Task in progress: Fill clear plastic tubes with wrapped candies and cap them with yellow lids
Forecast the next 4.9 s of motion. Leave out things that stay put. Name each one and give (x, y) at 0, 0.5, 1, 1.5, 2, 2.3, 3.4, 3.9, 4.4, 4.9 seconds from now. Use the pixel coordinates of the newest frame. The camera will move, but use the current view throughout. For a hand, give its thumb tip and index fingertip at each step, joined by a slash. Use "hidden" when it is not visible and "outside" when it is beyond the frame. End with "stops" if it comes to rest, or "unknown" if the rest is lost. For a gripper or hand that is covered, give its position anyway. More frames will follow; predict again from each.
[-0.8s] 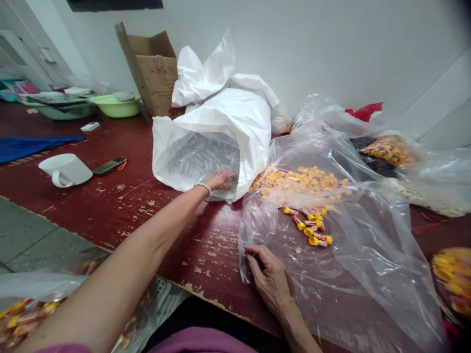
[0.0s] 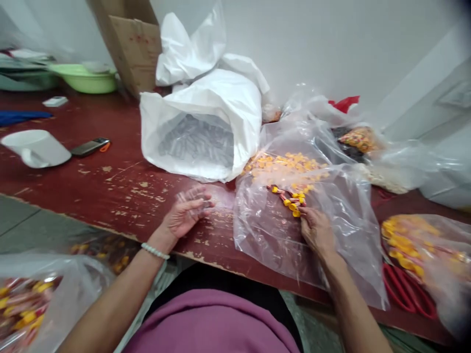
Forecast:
bunch of clear plastic tubes: (194, 201) (214, 219) (231, 236) (236, 232) (233, 225) (240, 232) (238, 231) (241, 233) (242, 237) (237, 237)
wrapped candy with yellow lid: (302, 212) (297, 211) (250, 228) (247, 226) (244, 222) (251, 229) (248, 228) (252, 230) (253, 234) (248, 233)
wrapped candy with yellow lid: hidden hidden (304, 213) (304, 213) (300, 208) (271, 223) (237, 226) (243, 228) (243, 233) (238, 233)
wrapped candy with yellow lid: hidden hidden hidden hidden hidden hidden (290, 199) (270, 219) (251, 230) (236, 234)
left hand: (202, 201)/(203, 189) (232, 226)/(232, 213) (247, 247)/(249, 237) (244, 237)/(250, 227) (247, 235)/(244, 225) (250, 240)/(252, 231) (251, 244)/(247, 234) (252, 244)/(250, 236) (251, 245)/(249, 241) (249, 246)/(251, 239)
right hand: (301, 216)/(295, 208) (292, 212)/(294, 201) (254, 235)/(253, 225) (253, 238)/(250, 227) (303, 210)/(299, 208) (275, 225)/(267, 216) (290, 207)/(285, 204) (277, 216)/(273, 212) (261, 231)/(250, 226) (252, 247)/(235, 238)

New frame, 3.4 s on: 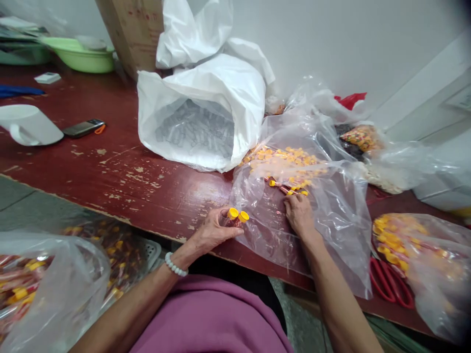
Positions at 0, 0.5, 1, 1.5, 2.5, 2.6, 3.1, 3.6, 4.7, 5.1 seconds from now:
bunch of clear plastic tubes: (233, 220) (236, 221) (237, 225) (232, 225) (223, 225) (220, 224) (221, 226) (207, 235) hidden hidden
wrapped candy with yellow lid: (244, 217) (248, 220) (248, 224) (244, 222) (234, 219) (230, 218) (229, 221) hidden hidden hidden
wrapped candy with yellow lid: (233, 214) (239, 217) (238, 221) (233, 220) (222, 218) (219, 217) (218, 219) hidden hidden hidden
wrapped candy with yellow lid: (288, 192) (266, 209) (246, 218) (232, 223) (215, 215) (212, 214) (212, 216) hidden hidden hidden
left hand: (246, 232)/(242, 223) (247, 232)/(245, 225) (246, 234)/(244, 230) (243, 235)/(246, 228) (235, 236)/(238, 223) (233, 232)/(236, 222) (230, 236)/(234, 225) (217, 243)/(220, 227) unknown
right hand: (287, 200)/(282, 197) (274, 206)/(270, 202) (256, 220)/(245, 214) (246, 236)/(229, 225) (214, 250)/(232, 200) (217, 250)/(232, 201) (220, 244)/(221, 214) (202, 248)/(201, 222) (220, 230)/(217, 223) (227, 226)/(221, 222)

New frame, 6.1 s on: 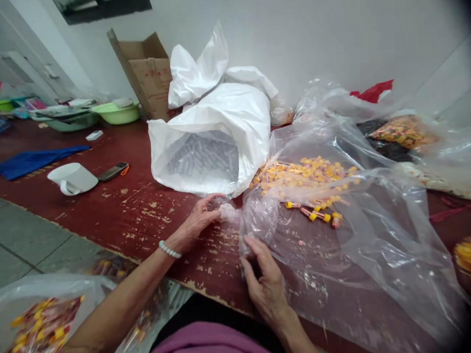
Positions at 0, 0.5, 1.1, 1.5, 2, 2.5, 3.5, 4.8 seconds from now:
bunch of clear plastic tubes: (216, 203) (236, 268) (229, 276) (238, 274) (248, 271) (233, 259) (262, 304) (249, 282)
left hand: (220, 213)/(226, 197) (237, 277)/(248, 256) (228, 307)/(241, 260) (253, 302)/(254, 251) (251, 258)/(253, 247) (250, 265)/(252, 249) (288, 319)/(284, 315) (274, 304)/(264, 295)
right hand: (248, 262)/(243, 241) (246, 266)/(241, 251) (230, 290)/(223, 272) (251, 270)/(247, 258) (261, 268)/(252, 259) (320, 224)/(314, 219) (258, 250)/(254, 229) (259, 272)/(254, 264)

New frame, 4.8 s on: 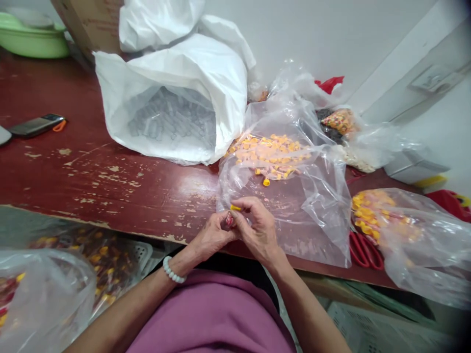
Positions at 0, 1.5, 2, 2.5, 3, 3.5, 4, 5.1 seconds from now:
bunch of clear plastic tubes: hidden hidden hidden hidden (183, 164) (174, 174) (171, 177) (216, 218)
left hand: (247, 232)/(240, 230) outside (138, 159)/(138, 146) (181, 139)/(179, 138) (181, 172)/(187, 163) (163, 184)/(168, 177) (162, 180)/(178, 177) (223, 231)/(225, 227)

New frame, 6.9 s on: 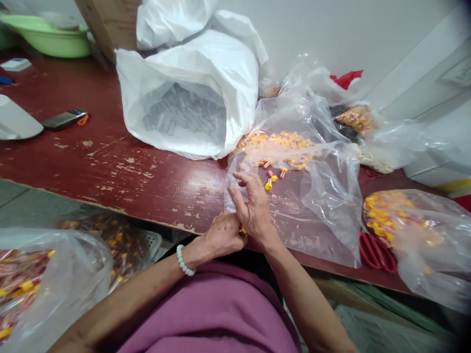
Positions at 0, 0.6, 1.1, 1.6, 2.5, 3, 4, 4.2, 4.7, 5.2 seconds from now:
bunch of clear plastic tubes: (241, 230) (229, 228) hidden hidden hidden hidden hidden hidden hidden hidden
bunch of clear plastic tubes: hidden hidden hidden hidden hidden (202, 164) (193, 198) (186, 197) (183, 198) (202, 200)
clear plastic tube: hidden hidden hidden hidden hidden hidden (197, 177) (199, 176) (202, 186) (202, 186)
left hand: (245, 236)/(250, 233) (242, 249)/(240, 245) (32, 258)/(27, 253) (9, 235)/outside (175, 131)/(176, 121) (195, 169)/(206, 166) (183, 199)/(189, 196) (179, 201)/(183, 199) (183, 201)/(183, 194) (199, 204)/(205, 192)

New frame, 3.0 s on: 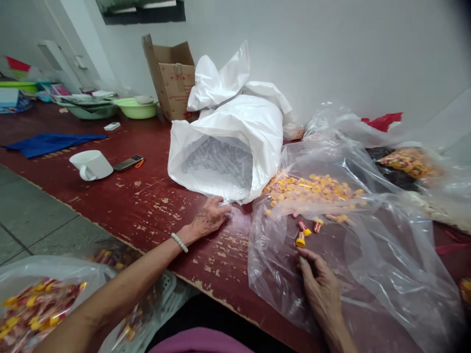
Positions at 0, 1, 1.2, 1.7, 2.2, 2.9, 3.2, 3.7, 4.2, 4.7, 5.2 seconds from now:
bunch of clear plastic tubes: (227, 208) (216, 249) (209, 247) (206, 250) (225, 255) (221, 257) (231, 269) (253, 292) (239, 267) (249, 280) (263, 310)
clear plastic tube: hidden (222, 225) (224, 224) (227, 239) stops
wrapped candy with yellow lid: (300, 238) (300, 238) (300, 238) (300, 238) (300, 238) (310, 238) (254, 271) (263, 295) (245, 261) hidden hidden
left hand: (220, 213)/(231, 210) (206, 250)/(212, 245) (202, 251)/(205, 248) (206, 253)/(207, 245) (222, 260)/(229, 245) (234, 264)/(236, 249) (246, 282)/(250, 269) (272, 309)/(269, 305) (253, 280)/(249, 273) (260, 288)/(258, 289) (271, 323)/(274, 317)
right hand: (300, 257)/(297, 249) (231, 228)/(226, 210) (230, 225)/(227, 210) (228, 250)/(224, 241) (240, 265)/(237, 241) (303, 240)/(303, 236) (259, 278)/(250, 267) (261, 241)/(258, 226) (304, 231)/(301, 227) (266, 281)/(253, 258) (255, 251)/(256, 227)

